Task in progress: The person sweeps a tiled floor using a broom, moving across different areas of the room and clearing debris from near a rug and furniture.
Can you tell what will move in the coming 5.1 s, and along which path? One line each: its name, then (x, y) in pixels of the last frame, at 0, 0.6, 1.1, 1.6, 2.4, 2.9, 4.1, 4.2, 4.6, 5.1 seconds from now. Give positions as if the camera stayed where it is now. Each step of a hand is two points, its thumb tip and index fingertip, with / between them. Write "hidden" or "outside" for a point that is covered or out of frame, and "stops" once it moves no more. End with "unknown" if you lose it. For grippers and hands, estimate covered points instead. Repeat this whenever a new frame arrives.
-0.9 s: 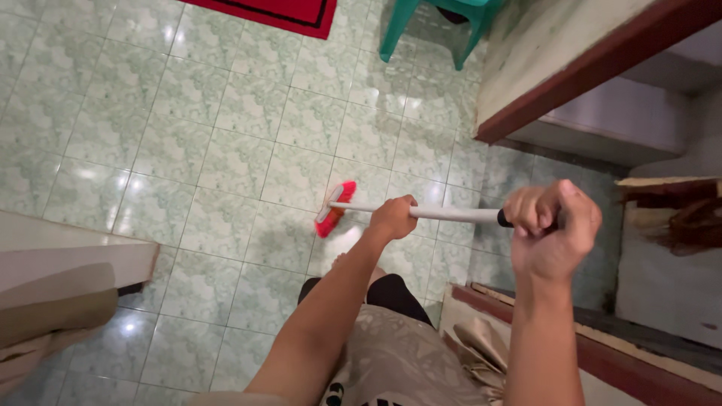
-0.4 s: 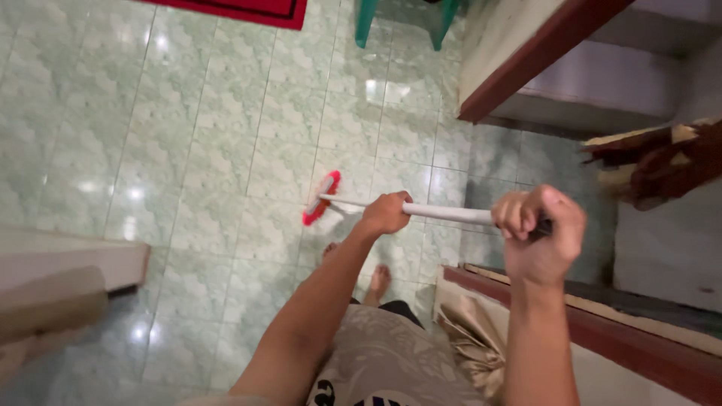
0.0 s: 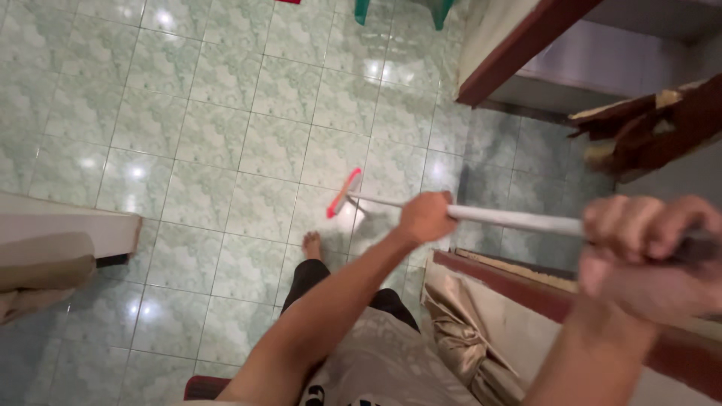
red broom with white handle: (460, 212) (323, 234) (375, 219) (357, 161) (458, 99) (350, 50) outside outside outside outside
left hand: (453, 220)/(451, 212) (332, 234)/(333, 225) (392, 226)/(395, 218) (353, 176)/(354, 167) (454, 139)/(459, 131) (347, 90)/(349, 82) (373, 22)/(372, 20) (376, 16)/(373, 11) outside outside
right hand: outside/(652, 265) (420, 233)/(404, 269) (537, 209)/(488, 254) (462, 108)/(445, 151) outside/(573, 36) outside outside outside outside outside

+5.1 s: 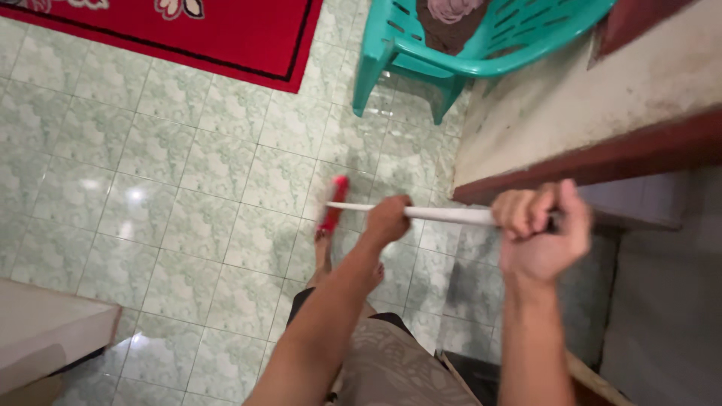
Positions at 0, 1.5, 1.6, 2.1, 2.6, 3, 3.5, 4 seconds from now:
red broom with white handle: (420, 212) (343, 98) (375, 89) (532, 33) (451, 19) outside outside outside
left hand: (405, 215)/(409, 210) (348, 126)/(349, 120) (377, 117)/(381, 111) (517, 87)/(513, 86) (428, 69)/(429, 68) (431, 38)/(432, 34) (357, 18)/(358, 10) outside
right hand: (575, 184)/(544, 226) outside/(454, 56) outside/(522, 46) outside outside outside outside outside

